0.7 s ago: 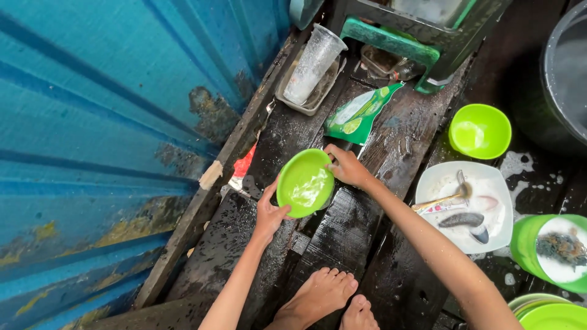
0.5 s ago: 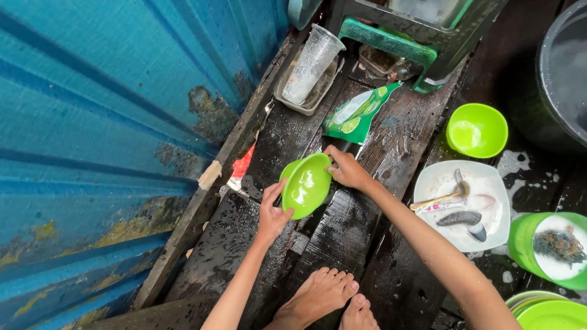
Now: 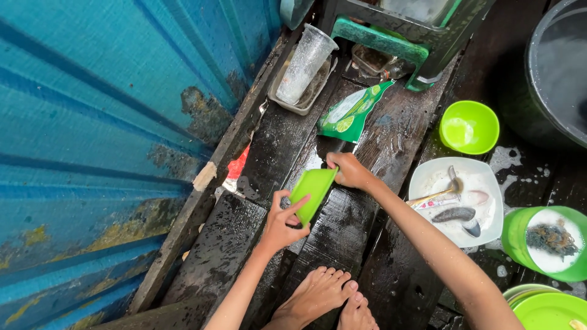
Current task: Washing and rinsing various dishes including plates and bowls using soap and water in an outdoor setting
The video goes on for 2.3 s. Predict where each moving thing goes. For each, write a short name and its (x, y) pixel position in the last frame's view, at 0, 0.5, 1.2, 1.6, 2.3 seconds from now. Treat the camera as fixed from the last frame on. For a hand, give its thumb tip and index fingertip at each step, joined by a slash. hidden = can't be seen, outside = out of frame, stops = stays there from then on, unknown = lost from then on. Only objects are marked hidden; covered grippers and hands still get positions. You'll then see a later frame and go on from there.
green plastic bowl: (312, 193) (321, 190) (483, 210) (484, 208) (507, 205)
dark metal scouring pad: (551, 238) (551, 238) hidden hidden (499, 197)
left hand: (305, 226)/(308, 196) (307, 217)/(305, 181) (466, 197)/(464, 174) (467, 192)/(472, 176) (507, 186)/(508, 177)
right hand: (329, 176)/(334, 169) (356, 179)/(360, 165) (501, 225)/(497, 225) (496, 231)/(502, 222) (491, 205)/(506, 193)

